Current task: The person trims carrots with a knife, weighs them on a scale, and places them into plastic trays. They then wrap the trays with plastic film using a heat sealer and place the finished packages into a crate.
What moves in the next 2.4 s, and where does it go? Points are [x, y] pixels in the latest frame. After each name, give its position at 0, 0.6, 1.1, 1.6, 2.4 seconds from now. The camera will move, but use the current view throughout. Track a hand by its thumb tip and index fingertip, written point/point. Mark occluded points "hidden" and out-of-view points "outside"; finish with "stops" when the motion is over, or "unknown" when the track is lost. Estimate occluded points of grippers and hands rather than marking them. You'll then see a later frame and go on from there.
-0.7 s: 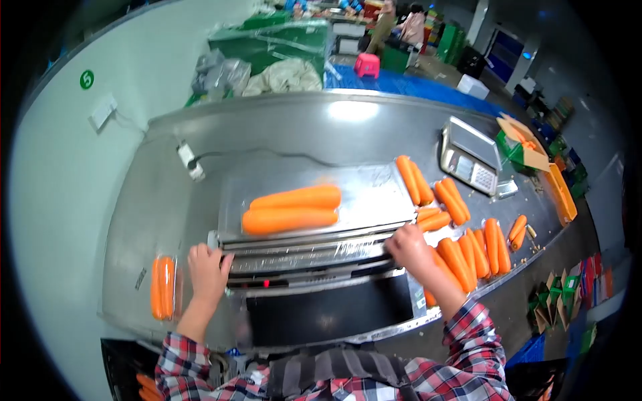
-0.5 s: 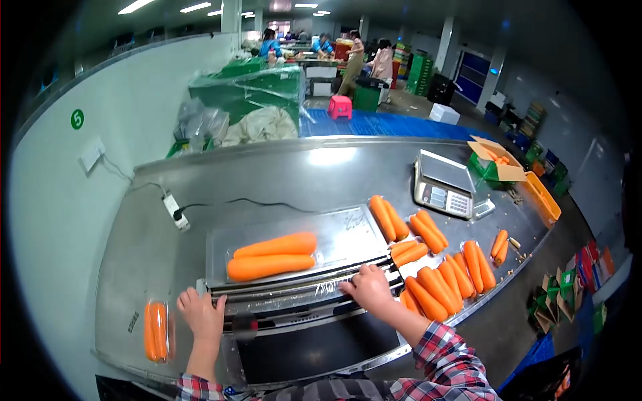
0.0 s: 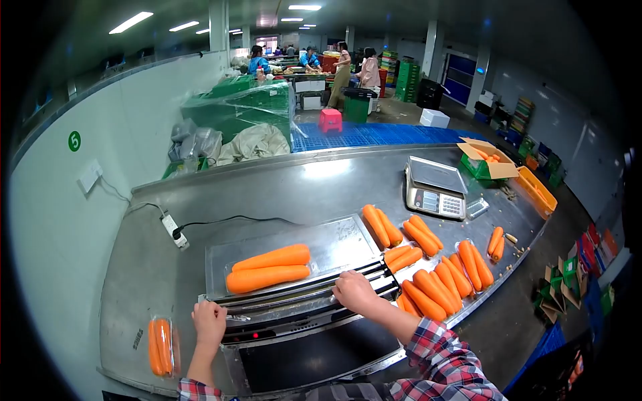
clear plastic wrapping film: [281, 305] [290, 301] [284, 299] [284, 290] [273, 287]
left hand: [226, 312]/[220, 316] [225, 321]/[215, 289] [236, 313]/[243, 305] [233, 292]/[233, 293] [211, 291]/[212, 290]
right hand: [335, 290]/[341, 292] [347, 268]/[348, 271] [335, 270]/[339, 269] [326, 260]/[329, 263] [338, 261]/[334, 265]

